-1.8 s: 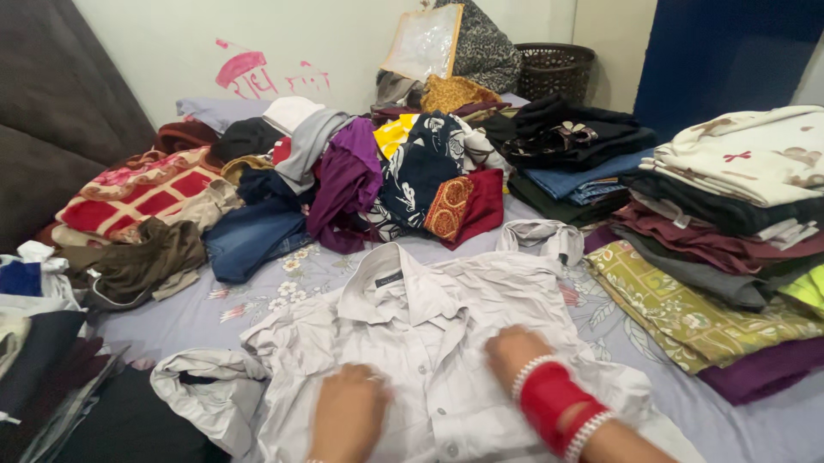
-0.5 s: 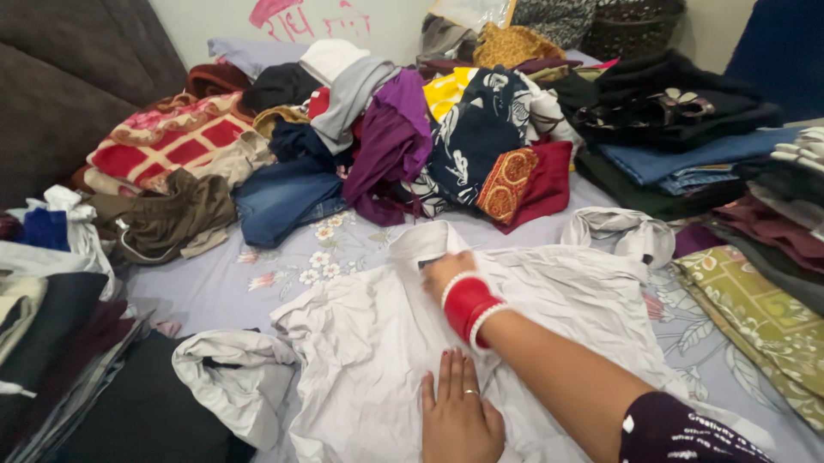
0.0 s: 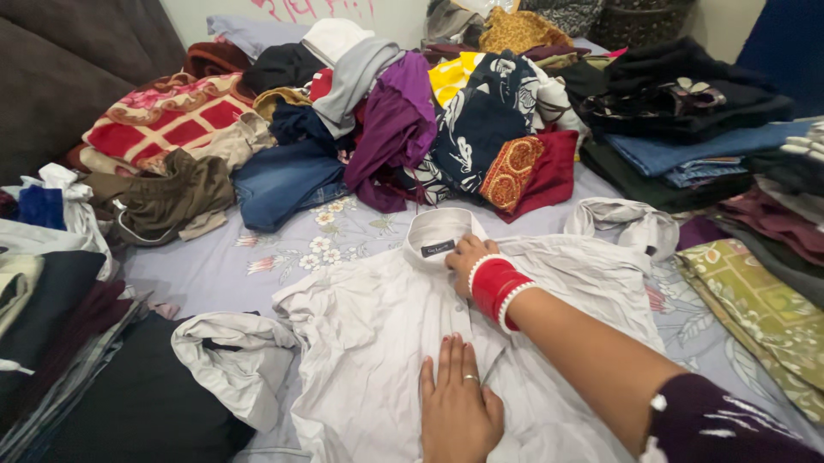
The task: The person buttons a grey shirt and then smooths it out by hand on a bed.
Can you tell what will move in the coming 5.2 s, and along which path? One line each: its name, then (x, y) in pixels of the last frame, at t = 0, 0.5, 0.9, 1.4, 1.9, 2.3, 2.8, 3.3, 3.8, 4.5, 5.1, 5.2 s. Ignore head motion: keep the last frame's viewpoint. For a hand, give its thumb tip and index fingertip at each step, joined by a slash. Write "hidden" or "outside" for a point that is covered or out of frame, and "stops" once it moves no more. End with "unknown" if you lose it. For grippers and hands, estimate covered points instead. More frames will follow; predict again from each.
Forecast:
light grey button-up shirt: (463, 350) (461, 358) (469, 364) (479, 388) (477, 391) (484, 380) (486, 385) (487, 385) (485, 386) (486, 387) (481, 382) (481, 381)
left hand: (486, 393)/(462, 346) (481, 395)/(458, 351) (473, 389)/(456, 351) (454, 391)/(465, 368) (470, 380)/(456, 374) (476, 360)/(471, 369) (475, 363)/(474, 368) (472, 364)/(475, 367) (472, 368)/(473, 367) (470, 364)/(470, 371) (464, 352)/(461, 367) (461, 350)/(459, 367)
right hand: (454, 278)/(452, 257) (486, 233)/(494, 228) (448, 266)/(457, 244) (463, 376)/(482, 358) (481, 369)/(491, 367) (492, 362)/(490, 362) (499, 355)/(495, 356) (494, 358)/(493, 361) (494, 360)/(488, 362) (482, 379)/(489, 377) (486, 370)/(483, 370) (481, 373)/(479, 372)

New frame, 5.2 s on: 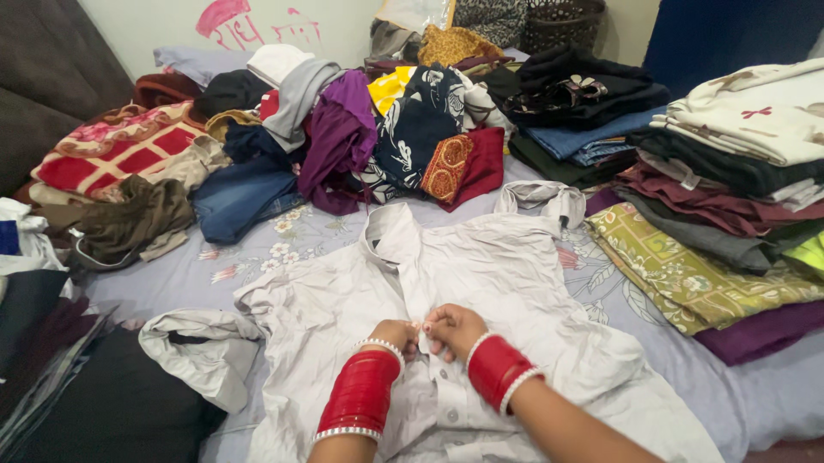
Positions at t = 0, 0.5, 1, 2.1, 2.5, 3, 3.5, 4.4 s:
left hand: (417, 324)/(416, 339) (423, 320)/(424, 333) (330, 352)/(297, 330) (412, 328)/(406, 296) (408, 297)/(400, 277) (409, 291)/(408, 266) (406, 304)/(416, 294) (408, 296)/(405, 289)
right hand: (426, 330)/(425, 329) (434, 324)/(438, 327) (533, 300)/(544, 270) (415, 322)/(424, 293) (416, 294)/(437, 283) (422, 278)/(428, 291) (443, 308)/(442, 298) (426, 310)/(437, 303)

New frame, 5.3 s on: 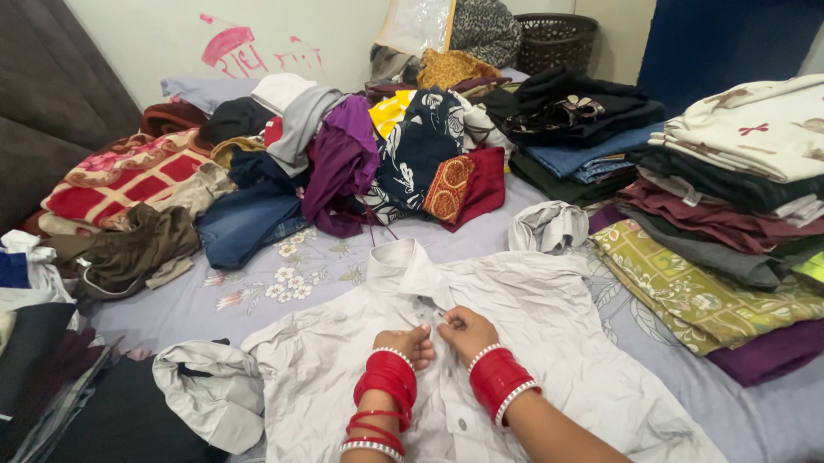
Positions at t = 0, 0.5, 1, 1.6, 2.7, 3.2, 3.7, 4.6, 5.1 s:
left hand: (427, 327)/(426, 337) (427, 326)/(428, 336) (423, 319)/(424, 328) (425, 321)/(426, 332) (422, 322)/(414, 340) (419, 320)/(420, 340) (424, 324)/(415, 342) (419, 328)/(415, 333) (352, 366)/(327, 342)
right hand: (439, 331)/(444, 325) (436, 327)/(439, 320) (439, 327)/(442, 323) (440, 323)/(439, 319) (430, 333)/(436, 332) (422, 330)/(434, 329) (428, 329)/(438, 330) (430, 330)/(438, 330) (519, 328)/(515, 308)

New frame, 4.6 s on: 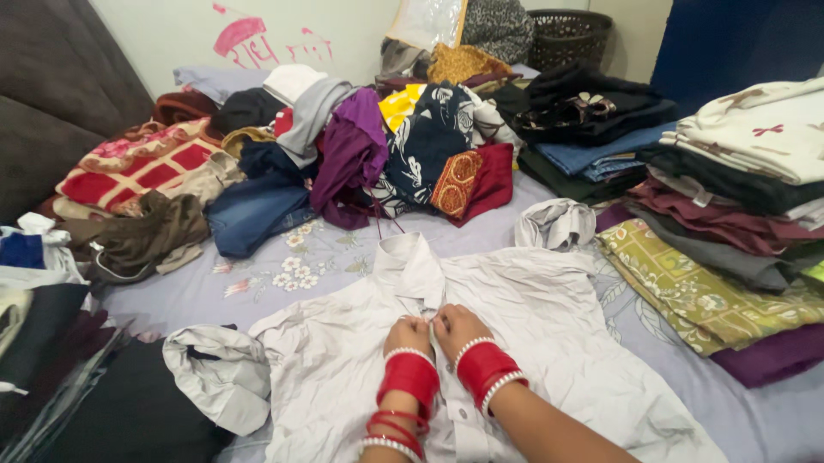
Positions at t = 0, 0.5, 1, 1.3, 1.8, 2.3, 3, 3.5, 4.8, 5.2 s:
light grey button-up shirt: (444, 370) (451, 368) (452, 376) (457, 395) (449, 377) stops
left hand: (425, 320)/(421, 324) (357, 354)/(334, 329) (324, 402)/(302, 372) (318, 421)/(292, 407) (441, 357)/(426, 337) (446, 351)/(416, 329) (452, 352)/(415, 331) (452, 352)/(415, 331) (440, 363)/(419, 332) (432, 337)/(422, 322)
right hand: (436, 322)/(444, 322) (526, 322)/(522, 302) (572, 322)/(557, 294) (595, 335)/(576, 316) (424, 326)/(426, 302) (435, 339)/(407, 300) (430, 296)/(432, 295) (422, 287)/(419, 277) (419, 322)/(435, 320) (441, 310)/(444, 313)

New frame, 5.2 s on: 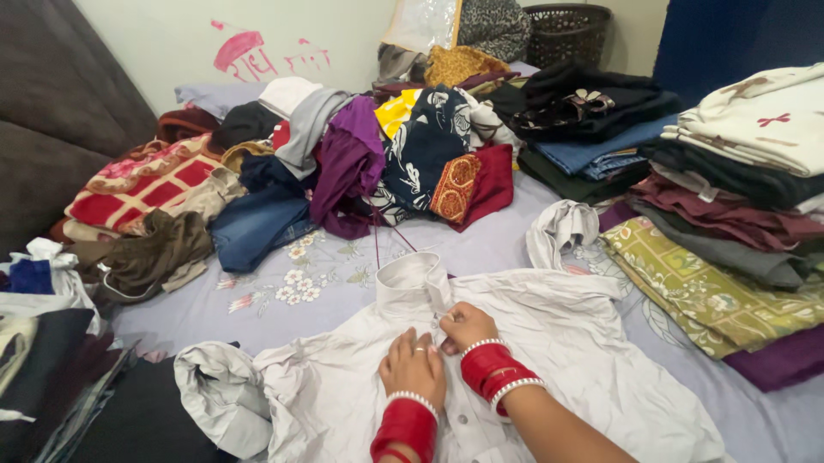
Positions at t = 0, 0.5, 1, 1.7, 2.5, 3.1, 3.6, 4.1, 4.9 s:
left hand: (434, 350)/(424, 335) (432, 337)/(420, 325) (429, 325)/(425, 334) (422, 324)/(416, 334) (425, 331)/(424, 336) (425, 330)/(427, 333) (429, 326)/(422, 334) stops
right hand: (443, 322)/(446, 324) (439, 330)/(443, 329) (439, 329)/(447, 330) (434, 340)/(435, 335) (435, 336)/(440, 334) (436, 330)/(433, 332) (431, 332)/(434, 332) (427, 338)/(433, 333) (433, 339)/(437, 332)

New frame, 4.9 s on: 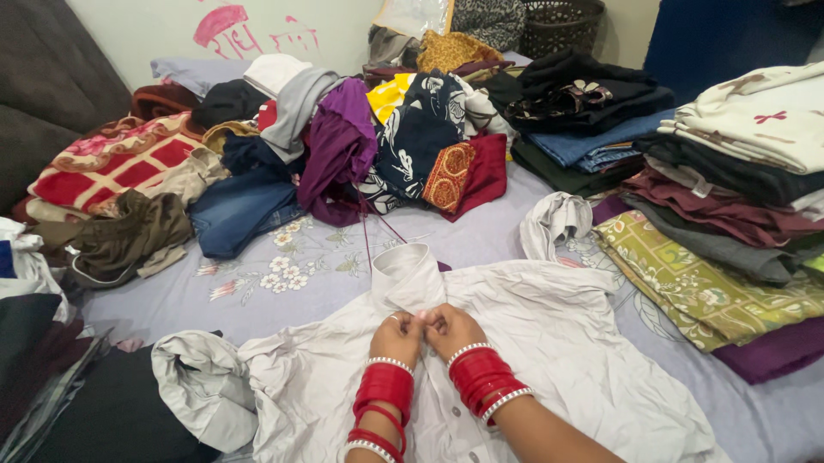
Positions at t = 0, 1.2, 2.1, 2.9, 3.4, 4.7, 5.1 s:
left hand: (423, 314)/(414, 328) (423, 313)/(417, 327) (424, 321)/(424, 329) (420, 324)/(420, 333) (429, 325)/(425, 320) (378, 299)/(384, 298) (374, 301)/(380, 306)
right hand: (428, 330)/(433, 323) (428, 322)/(434, 324) (428, 326)/(436, 322) (423, 334)/(432, 332) (448, 299)/(444, 307) (479, 288)/(468, 290) (471, 299)/(461, 300)

